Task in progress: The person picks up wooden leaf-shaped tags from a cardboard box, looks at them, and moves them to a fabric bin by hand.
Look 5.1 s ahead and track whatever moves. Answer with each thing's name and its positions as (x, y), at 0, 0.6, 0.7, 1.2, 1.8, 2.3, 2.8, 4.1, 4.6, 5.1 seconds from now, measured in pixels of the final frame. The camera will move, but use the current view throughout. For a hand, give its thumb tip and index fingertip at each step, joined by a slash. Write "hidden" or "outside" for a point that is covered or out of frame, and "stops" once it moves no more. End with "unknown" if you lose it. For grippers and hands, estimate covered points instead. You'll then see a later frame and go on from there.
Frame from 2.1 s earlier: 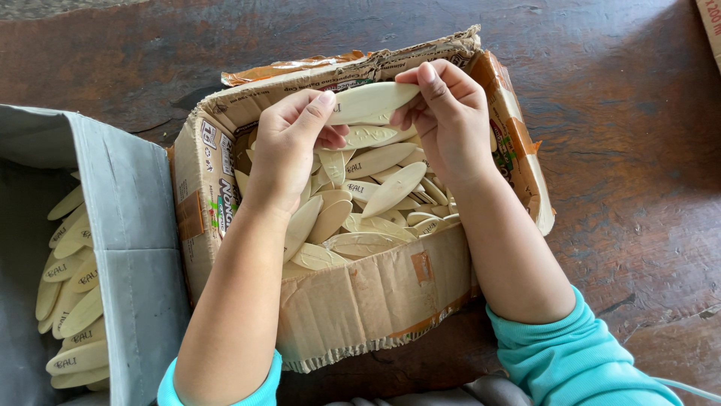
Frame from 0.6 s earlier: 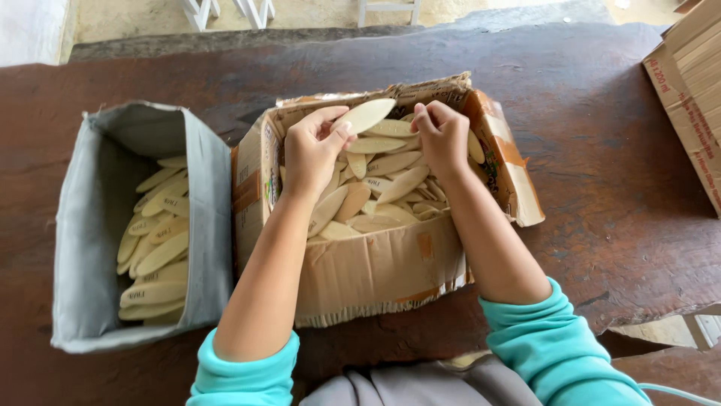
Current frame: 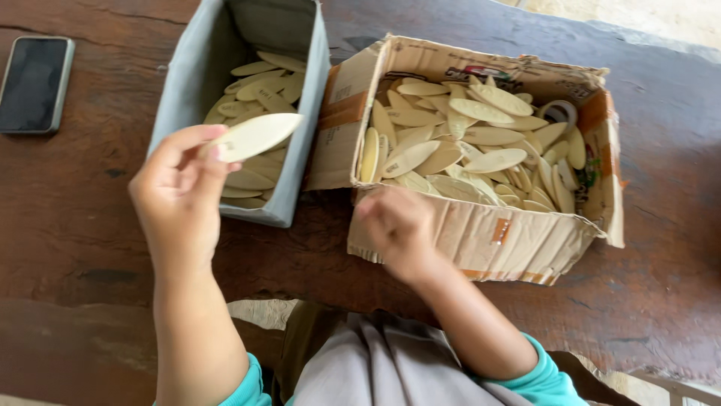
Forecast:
pale wooden leaf-shaped BALI tag: (254, 136) (239, 93) (250, 90) stops
pale wooden leaf-shaped BALI tag: (502, 100) (502, 100) (502, 100) (502, 100) (502, 100) (502, 100) (502, 100) (487, 116) stops
left hand: (222, 147)/(222, 131) (212, 117)/(211, 82) (218, 116)/(202, 64) (225, 114)/(223, 83) (260, 84)/(273, 73) (490, 110)/(500, 111) (474, 122)/(482, 121) (462, 121)/(472, 100) (466, 126)/(474, 103) (468, 126)/(476, 103)
right hand: (366, 206)/(369, 222) (284, 292)/(303, 296) (284, 290)/(303, 295) (289, 289)/(307, 294) (329, 277)/(343, 283) (489, 143)/(499, 153) (501, 129)/(508, 99) (500, 112)/(512, 105) (495, 114)/(509, 110) (491, 116)/(510, 107)

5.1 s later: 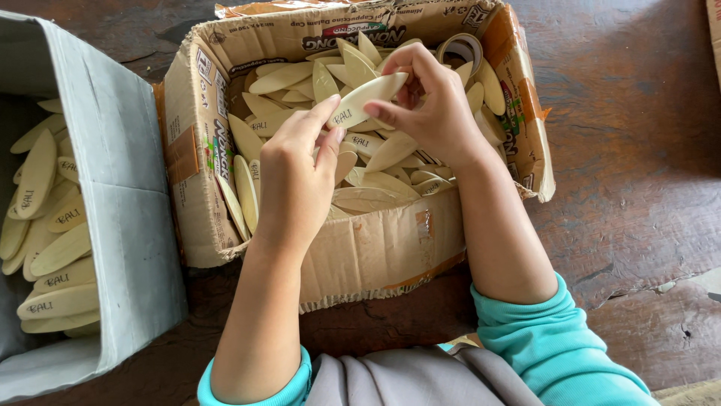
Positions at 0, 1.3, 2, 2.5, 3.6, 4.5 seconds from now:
left hand: (339, 130)/(336, 96) (360, 149)/(359, 113) (346, 134)/(346, 105) (351, 135)/(345, 136) (347, 127)/(337, 103) (361, 135)/(347, 112)
right hand: (365, 102)/(386, 78) (358, 128)/(372, 80) (399, 62)/(393, 61) (375, 101)/(374, 57) (391, 75)/(390, 78) (363, 126)/(365, 83)

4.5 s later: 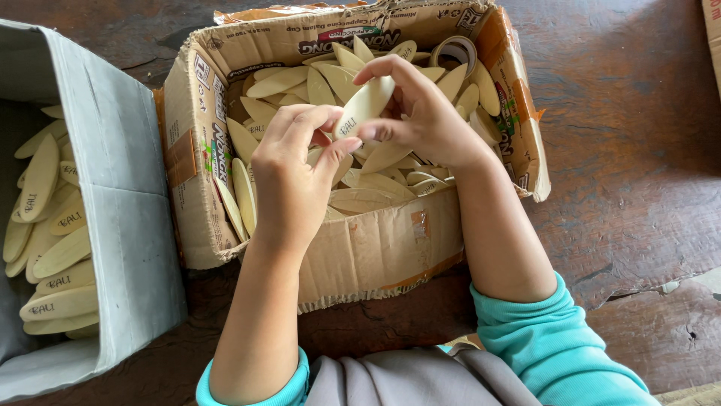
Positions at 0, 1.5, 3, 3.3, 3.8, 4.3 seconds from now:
left hand: (356, 137)/(341, 114) (347, 136)/(334, 112) (361, 141)/(348, 126) (361, 142)/(344, 123) (337, 123)/(333, 124) (348, 134)/(336, 107)
right hand: (357, 128)/(359, 86) (372, 86)/(370, 94) (360, 123)/(362, 83) (365, 107)/(362, 79) (381, 82)/(378, 74) (366, 115)/(374, 88)

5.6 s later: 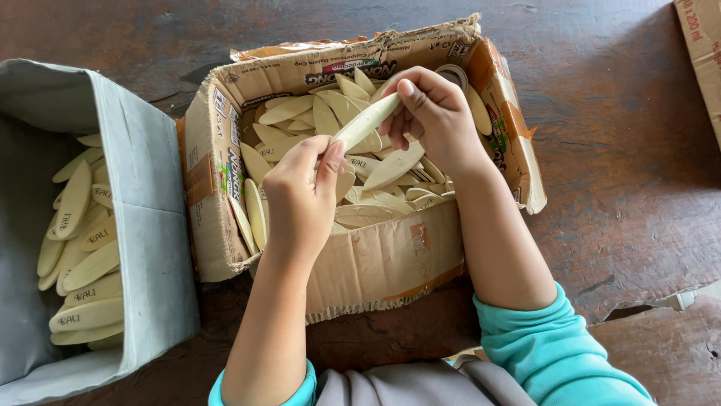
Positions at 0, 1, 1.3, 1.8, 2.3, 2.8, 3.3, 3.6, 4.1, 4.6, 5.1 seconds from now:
pale wooden leaf-shaped BALI tag: (366, 122) (347, 129) (336, 115) (81, 275) (43, 290) (93, 271) stops
left hand: (338, 147)/(339, 150) (328, 145)/(321, 122) (318, 144)/(306, 125) (39, 330)/(15, 320) outside (44, 291)/(8, 268) (14, 284)/(10, 265) (112, 217)/(115, 196) (261, 194)/(273, 183) (254, 207)/(259, 187) (239, 205)/(254, 194)
right hand: (397, 89)/(385, 100) (374, 120)/(378, 93) (376, 102)/(382, 92) (384, 102)/(385, 106) (389, 101)/(385, 106) (388, 105)/(384, 108) (383, 109)/(381, 114) (381, 113)/(379, 116) (377, 113)/(377, 122) stops

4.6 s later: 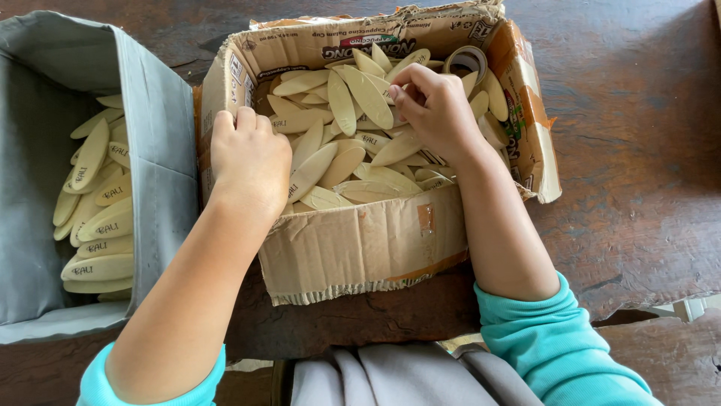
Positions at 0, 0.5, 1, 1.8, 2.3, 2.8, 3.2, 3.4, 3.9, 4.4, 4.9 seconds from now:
yellowish wooden leaf-shaped tag: hidden hidden (359, 80) (390, 75) (387, 79) (380, 86) (380, 79) (382, 80) (387, 89) (384, 78) (388, 73)
left hand: (265, 177)/(272, 158) (252, 173)/(266, 165) (339, 79)/(332, 73) (370, 66)/(365, 64) (368, 63)/(371, 69) (369, 69)/(362, 79) (368, 64)/(360, 76) (369, 66)/(360, 77) (376, 74)/(370, 81) (368, 58)/(367, 66) (364, 67)/(381, 63)
right hand: (393, 89)/(393, 99) (392, 89)/(394, 100) (412, 67)/(404, 75) (419, 53)/(415, 72) (396, 79)/(407, 76) (395, 76)/(400, 80) (408, 64)/(402, 70) (408, 70)/(401, 69) (392, 79)/(402, 82) (391, 79)/(400, 85) (409, 59)/(409, 77)

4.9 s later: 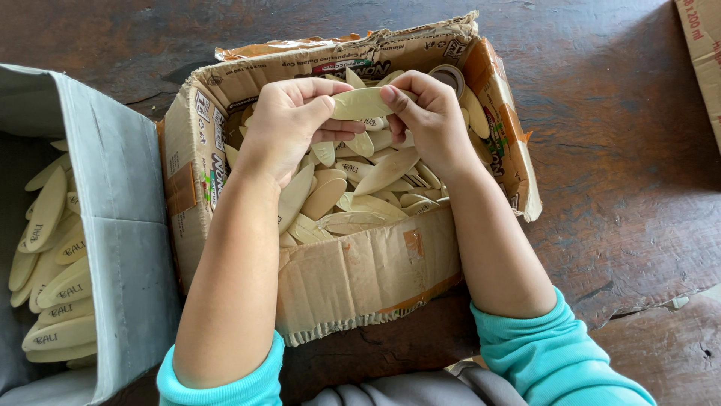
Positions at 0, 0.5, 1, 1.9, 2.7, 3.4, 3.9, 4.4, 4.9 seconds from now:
left hand: (336, 99)/(354, 92) (341, 100)/(349, 95) (350, 107)/(345, 106) (345, 108)/(363, 87) (352, 104)/(362, 84) (362, 105)/(357, 103) (356, 112)/(344, 113) stops
right hand: (383, 88)/(384, 104) (381, 90)/(382, 104) (377, 94)/(379, 108) (387, 85)/(386, 100) (388, 85)/(386, 101) (381, 91)/(381, 114) (371, 105)/(370, 118) (371, 116)/(364, 109) (360, 122)/(368, 115)

